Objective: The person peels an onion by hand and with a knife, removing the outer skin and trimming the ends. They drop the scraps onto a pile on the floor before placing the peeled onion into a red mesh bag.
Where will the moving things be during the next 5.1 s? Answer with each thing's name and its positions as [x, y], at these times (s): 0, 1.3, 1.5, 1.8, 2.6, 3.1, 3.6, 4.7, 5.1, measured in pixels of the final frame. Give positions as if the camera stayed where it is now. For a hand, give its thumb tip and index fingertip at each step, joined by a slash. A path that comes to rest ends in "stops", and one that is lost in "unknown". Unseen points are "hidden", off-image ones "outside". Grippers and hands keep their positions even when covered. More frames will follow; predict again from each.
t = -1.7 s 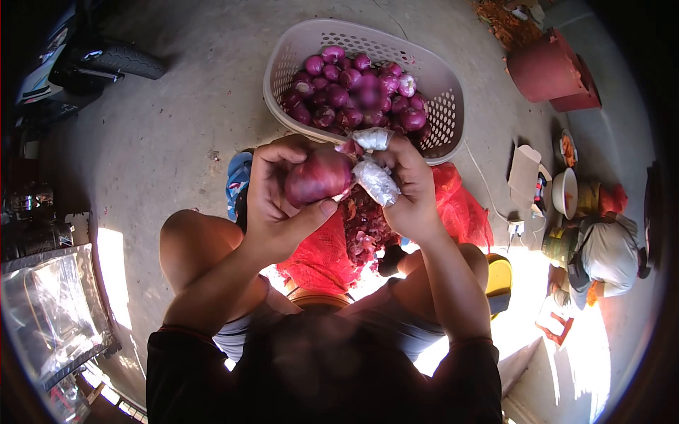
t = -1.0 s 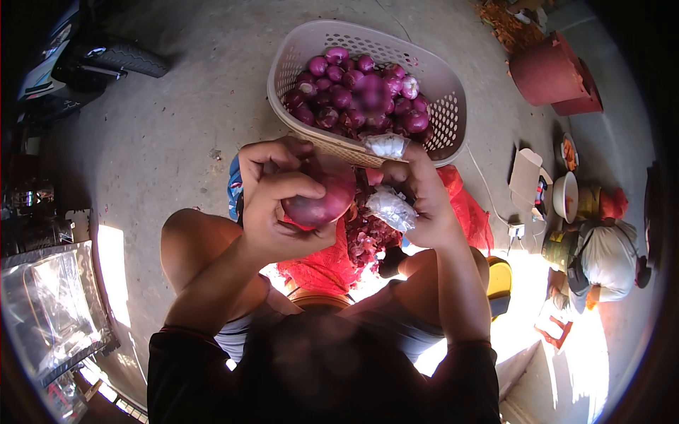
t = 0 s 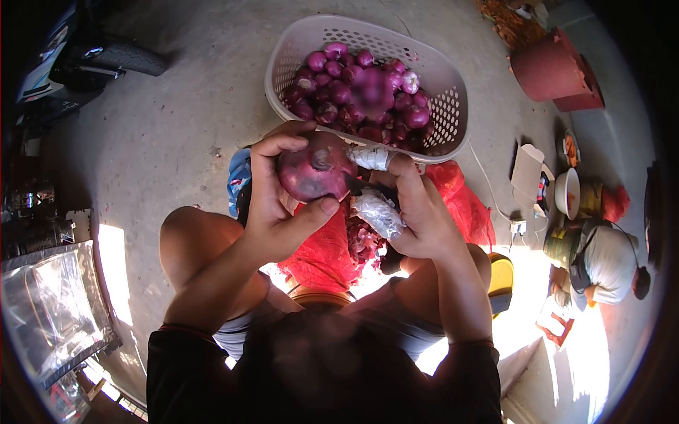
left hand: [335, 205]/[300, 136] [335, 205]/[286, 148] [333, 205]/[287, 147] [334, 204]/[290, 149] [341, 206]/[303, 162] [338, 208]/[296, 162] [334, 202]/[285, 148] [332, 211]/[291, 145] [330, 212]/[292, 132]
right hand: [371, 207]/[374, 159] [351, 208]/[361, 157] [354, 207]/[359, 159] [354, 203]/[356, 160] [354, 199]/[357, 152] [356, 196]/[369, 140] [352, 204]/[359, 156] [361, 202]/[360, 151] [360, 203]/[367, 143]

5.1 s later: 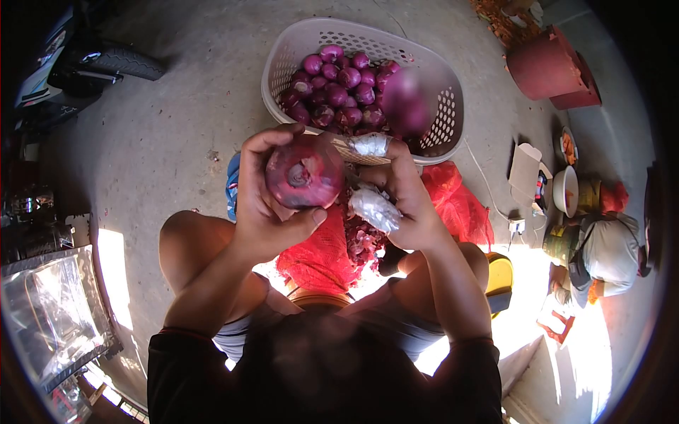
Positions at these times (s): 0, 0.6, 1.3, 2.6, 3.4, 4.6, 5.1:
large red onion: [304, 173] [307, 173] [307, 172] [313, 177] [320, 180] [313, 173] [311, 172]
small dark-handled knife: [360, 179] [360, 178] hidden [358, 172] [402, 172] [357, 188] [353, 182]
left hand: [326, 214]/[288, 137] [327, 211]/[295, 135] [326, 215]/[289, 144] [332, 210]/[303, 136] [326, 203]/[325, 152] [323, 212]/[303, 125] [320, 210]/[303, 128]
right hand: [356, 205]/[361, 145] [354, 205]/[352, 160] [359, 189]/[365, 145] [351, 198]/[353, 154] [359, 181]/[391, 134] [358, 213]/[362, 163] [356, 205]/[356, 173]

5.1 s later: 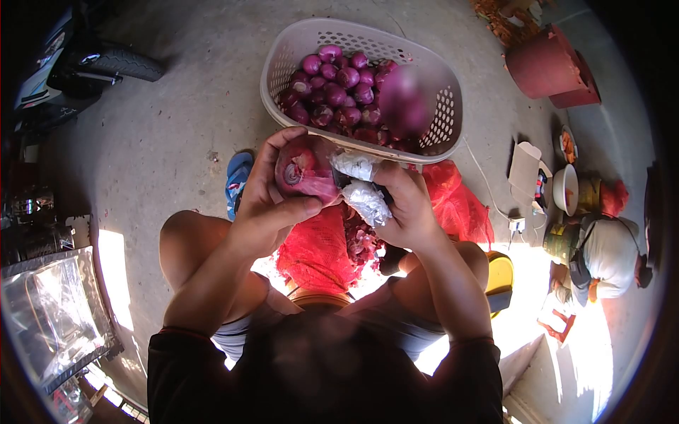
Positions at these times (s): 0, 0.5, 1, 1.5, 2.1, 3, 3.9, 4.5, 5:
small dark-handled knife: [351, 181] [354, 186] [355, 185] [359, 169] [354, 183] hidden [348, 177] hidden hidden
left hand: [317, 209]/[300, 128] [311, 209]/[301, 125] [312, 208]/[303, 127] [303, 209]/[308, 134] [312, 209]/[306, 131] [322, 214]/[308, 135] [325, 196]/[306, 143] [337, 201]/[306, 142] [327, 200]/[304, 137]
right hand: [354, 204]/[353, 173] [350, 211]/[353, 168] [353, 209]/[351, 167] [353, 193]/[362, 154] [352, 204]/[353, 159] [367, 199]/[362, 158] [363, 209]/[357, 172] [365, 197]/[361, 162] [362, 196]/[366, 157]

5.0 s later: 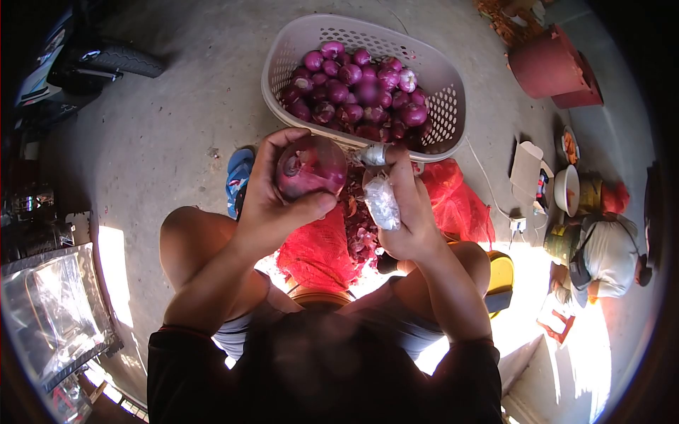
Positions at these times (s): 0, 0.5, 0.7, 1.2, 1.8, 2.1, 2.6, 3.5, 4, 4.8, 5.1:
large red onion: [312, 169] [307, 166] [310, 163] [315, 170] [314, 174] [312, 175] [311, 180] stops
small dark-handled knife: hidden [355, 180] [357, 187] [360, 178] [363, 174] [362, 177] [362, 180] [356, 164] [381, 152] [359, 189] [360, 188]
left hand: [329, 198]/[305, 134] [265, 143]/[326, 149] [261, 136]/[330, 146] [265, 141]/[333, 150] [264, 134]/[334, 172] [264, 134]/[331, 181] [268, 137]/[331, 176] [270, 135]/[337, 172] [260, 135]/[330, 162] [276, 137]/[323, 167] [279, 140]/[322, 168]
right hand: [364, 194]/[369, 154] [369, 203]/[369, 163] [354, 207]/[367, 160] [353, 204]/[358, 164] [354, 201]/[365, 159] [353, 201]/[358, 165] [352, 203]/[356, 167] [358, 179]/[356, 150] [375, 174]/[383, 136] [356, 208]/[354, 180] [354, 208]/[350, 179]

